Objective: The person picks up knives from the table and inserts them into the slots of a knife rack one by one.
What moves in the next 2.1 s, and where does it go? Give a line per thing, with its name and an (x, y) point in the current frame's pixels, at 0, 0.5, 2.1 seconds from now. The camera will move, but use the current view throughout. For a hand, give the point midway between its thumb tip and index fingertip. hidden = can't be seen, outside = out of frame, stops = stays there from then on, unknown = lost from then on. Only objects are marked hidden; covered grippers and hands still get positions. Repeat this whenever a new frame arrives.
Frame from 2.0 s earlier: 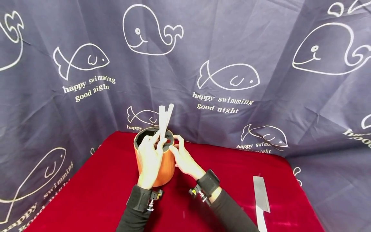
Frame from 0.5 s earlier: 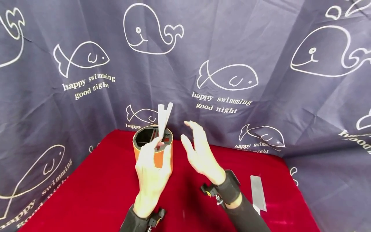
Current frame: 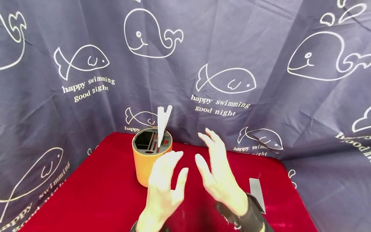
left hand: (182, 164) (191, 178) (191, 194)
right hand: (195, 147) (201, 166) (214, 173)

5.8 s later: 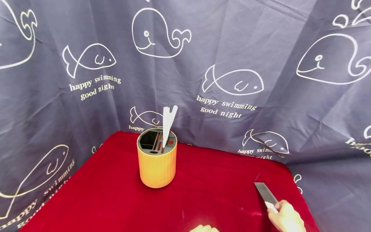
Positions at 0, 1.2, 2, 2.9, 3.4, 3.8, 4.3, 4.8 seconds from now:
broad-bladed knife with white handle: (270, 201) (271, 181) (265, 166) (254, 164) (242, 167) (235, 171) (231, 176) (225, 181)
left hand: outside (218, 224) (212, 206) (216, 194) (219, 190) (221, 189) (223, 190) (224, 192)
right hand: (273, 214) (278, 178) (269, 164) (252, 164) (240, 170) (232, 175) (228, 180) (220, 185)

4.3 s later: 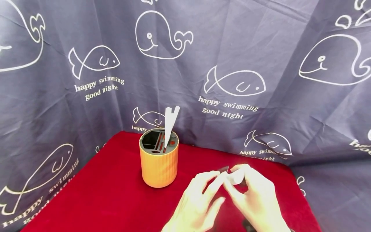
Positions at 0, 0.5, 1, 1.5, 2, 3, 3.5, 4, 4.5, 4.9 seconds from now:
broad-bladed knife with white handle: (230, 175) (224, 180) (221, 183) (218, 187) (215, 186) (196, 175) (192, 174) (190, 173) (182, 176) (174, 169)
left hand: (223, 189) (224, 191) (221, 192) (216, 197) (211, 197) (196, 188) (192, 184) (190, 185) (182, 184) (176, 180)
right hand: (228, 180) (220, 184) (214, 187) (208, 191) (206, 194) (205, 157) (197, 148) (191, 145) (186, 145) (180, 149)

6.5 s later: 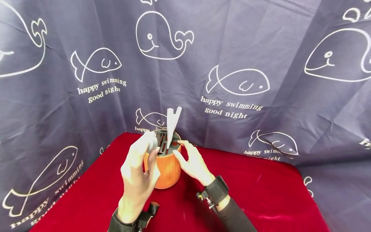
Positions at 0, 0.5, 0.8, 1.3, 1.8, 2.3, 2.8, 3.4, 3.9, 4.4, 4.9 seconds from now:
broad-bladed knife with white handle: (154, 138) (163, 133) (156, 132) (152, 132) (152, 131) (153, 130) (155, 129) (157, 130) (159, 132) stops
left hand: (151, 147) (155, 139) (147, 133) (141, 128) (140, 125) (142, 123) (148, 123) (150, 125) (154, 127) (157, 126) (159, 125)

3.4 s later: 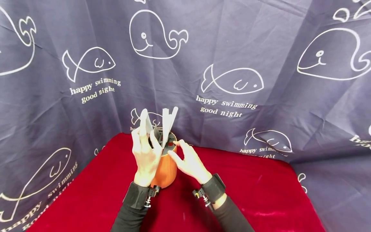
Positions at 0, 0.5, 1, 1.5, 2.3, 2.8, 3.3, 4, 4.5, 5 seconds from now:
broad-bladed knife with white handle: (152, 130) (155, 132) (156, 133) (156, 133) (157, 133) (159, 133) (159, 133) (159, 133) (159, 133) hidden
left hand: (145, 125) (149, 127) (152, 126) (154, 125) (155, 129) (152, 135) (151, 137) (152, 134) (146, 125) (181, 130)
right hand: (169, 151) (169, 151) (169, 152) (169, 152) (169, 151) (168, 152) (169, 153) (169, 153) (195, 129) (227, 126)

